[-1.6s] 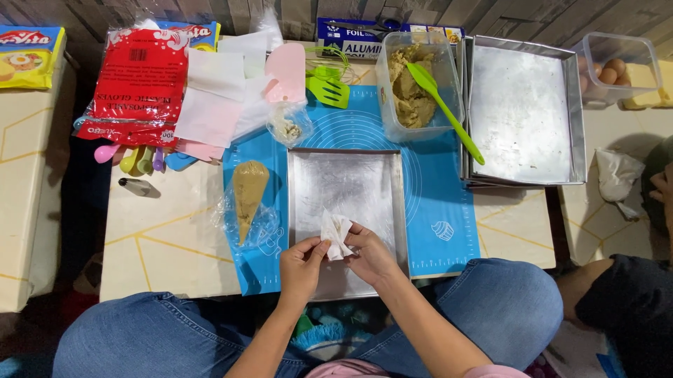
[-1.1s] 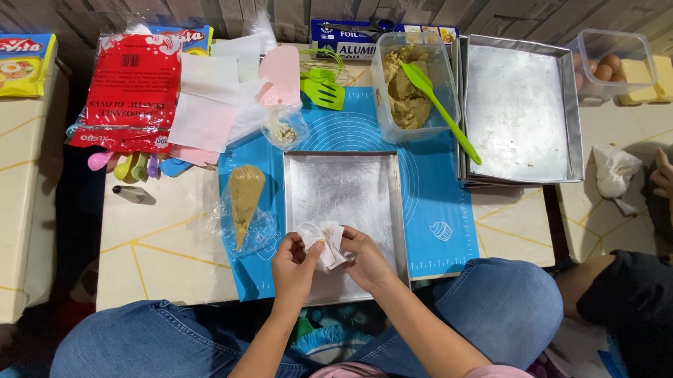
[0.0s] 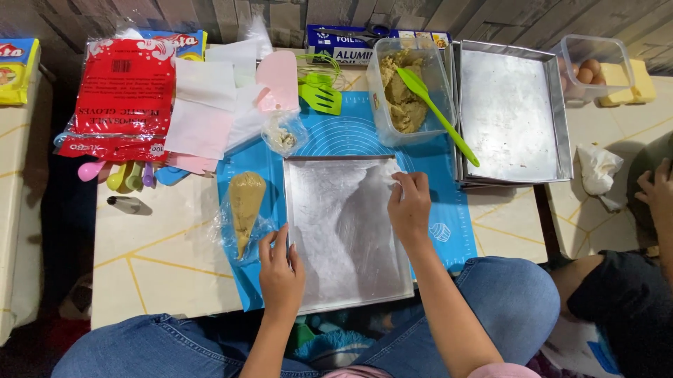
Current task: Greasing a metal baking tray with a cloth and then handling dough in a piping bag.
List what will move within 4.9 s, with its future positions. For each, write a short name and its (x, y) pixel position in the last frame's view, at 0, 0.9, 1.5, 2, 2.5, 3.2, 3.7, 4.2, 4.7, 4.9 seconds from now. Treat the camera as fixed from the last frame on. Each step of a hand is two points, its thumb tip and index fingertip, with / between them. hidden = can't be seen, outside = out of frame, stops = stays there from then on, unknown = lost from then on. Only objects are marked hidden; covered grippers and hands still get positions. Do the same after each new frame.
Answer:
white cloth: (391, 178) (391, 176) (399, 245) (387, 167) (397, 223) (385, 218) (388, 244) stops
left hand: (292, 247)/(287, 227) (290, 248)/(297, 228) (292, 246)/(296, 229) (289, 248)/(295, 226) (287, 243)/(291, 222) (289, 240)/(292, 222) (295, 241)/(302, 227) (354, 235)/(353, 227) (353, 222)/(350, 226) (331, 190)/(329, 192)
right hand: (400, 182)/(393, 175) (401, 193)/(394, 192) (421, 266)/(403, 260) (407, 177)/(391, 176) (423, 229)/(408, 224) (404, 244)/(389, 228) (396, 257)/(394, 259) (397, 259)/(395, 263) (391, 259)/(393, 261) (391, 259)/(391, 258)

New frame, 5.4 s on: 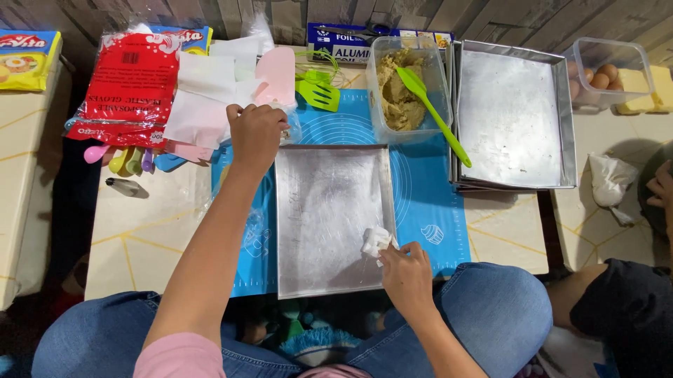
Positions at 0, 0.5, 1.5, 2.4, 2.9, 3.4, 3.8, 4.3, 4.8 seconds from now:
white cloth: (376, 243) (376, 242) (377, 230) (301, 162) (305, 265) (346, 179) (308, 251) (381, 245) (376, 185)
left hand: (287, 121)/(284, 125) (287, 140)/(281, 132) (279, 271)/(276, 235) (289, 291)/(278, 251) (290, 292)/(277, 250) (299, 305)/(277, 248) (296, 304)/(276, 248) (297, 303)/(281, 251) (296, 302)/(281, 250)
right hand: (390, 258)/(381, 254) (388, 258)/(381, 254) (364, 265)/(376, 235) (299, 190)/(295, 167) (324, 293)/(306, 269) (341, 212)/(344, 183) (316, 292)/(307, 255) (366, 287)/(381, 249) (357, 217)/(376, 188)

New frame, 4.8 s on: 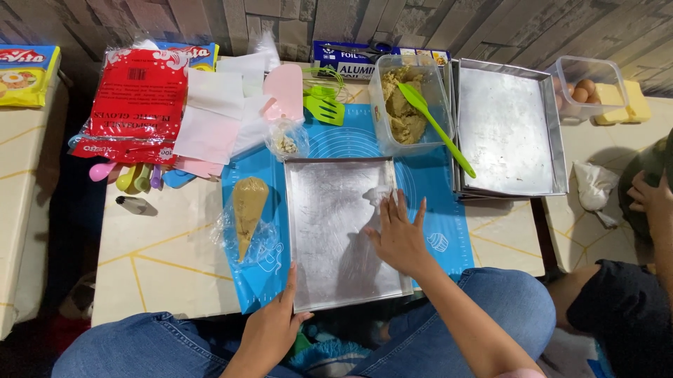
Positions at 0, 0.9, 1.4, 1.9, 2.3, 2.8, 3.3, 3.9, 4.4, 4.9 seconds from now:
white cloth: (383, 196) (330, 163) (292, 174) (304, 286) (314, 288) (400, 274) (403, 258) (379, 219) (381, 239) (380, 249)
right hand: (365, 228)/(382, 199) (320, 193)/(326, 165) (305, 207)/(288, 183) (334, 302)/(297, 302) (351, 303)/(310, 305) (431, 289)/(402, 293) (426, 276)/(403, 271) (392, 252)/(380, 224) (359, 287)/(378, 243) (356, 294)/(375, 249)

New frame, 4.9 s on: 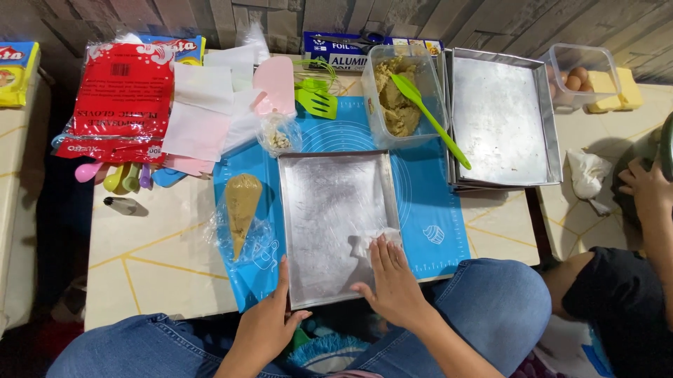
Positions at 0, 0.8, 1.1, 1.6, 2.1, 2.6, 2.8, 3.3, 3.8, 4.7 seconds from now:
white cloth: (376, 242) (365, 159) (362, 187) (377, 276) (355, 219) (341, 161) (342, 163) (340, 269) (329, 250) (292, 175)
right hand: (353, 288)/(372, 242) (354, 180)/(366, 157) (355, 217)/(360, 185) (376, 306)/(372, 282) (348, 247)/(354, 219) (331, 183)/(338, 161) (335, 190)/(338, 164) (343, 301)/(336, 269) (319, 299)/(327, 250) (288, 213)/(285, 191)

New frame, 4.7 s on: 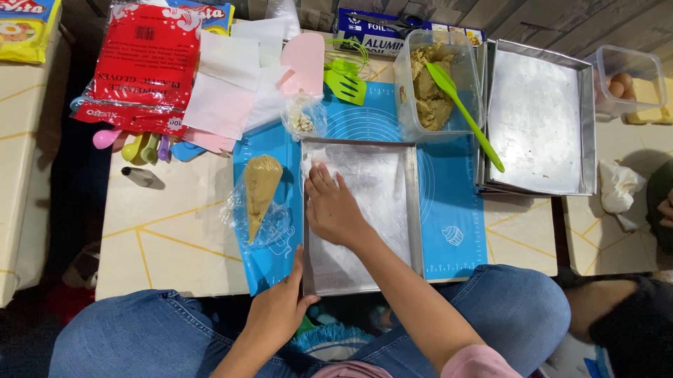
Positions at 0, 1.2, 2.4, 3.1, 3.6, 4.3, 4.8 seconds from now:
white cloth: (314, 162) (314, 182) (398, 154) (404, 273) (395, 278) (312, 283) (349, 241)
right hand: (308, 200)/(305, 177) (314, 215)/(307, 193) (384, 180)/(398, 155) (393, 293)/(401, 268) (392, 291)/(409, 289) (333, 293)/(315, 294) (365, 265)/(349, 248)

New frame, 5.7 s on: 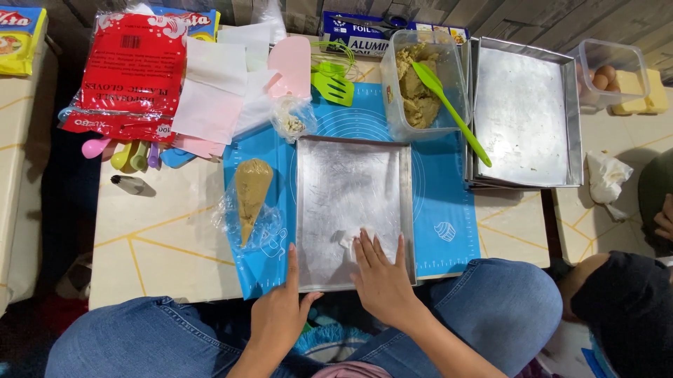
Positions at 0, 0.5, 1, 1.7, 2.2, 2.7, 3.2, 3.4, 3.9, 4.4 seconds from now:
white cloth: (354, 245) (382, 166) (385, 151) (375, 250) (388, 176) (372, 147) (308, 149) (308, 190) (319, 272) (329, 241)
right hand: (351, 274)/(354, 239) (368, 195)/(380, 165) (366, 184)/(381, 152) (354, 292)/(374, 251) (365, 206)/(394, 176) (346, 168)/(370, 148) (299, 183)/(298, 159) (309, 225)/(300, 204) (329, 299)/(308, 293) (334, 282)/(324, 245)

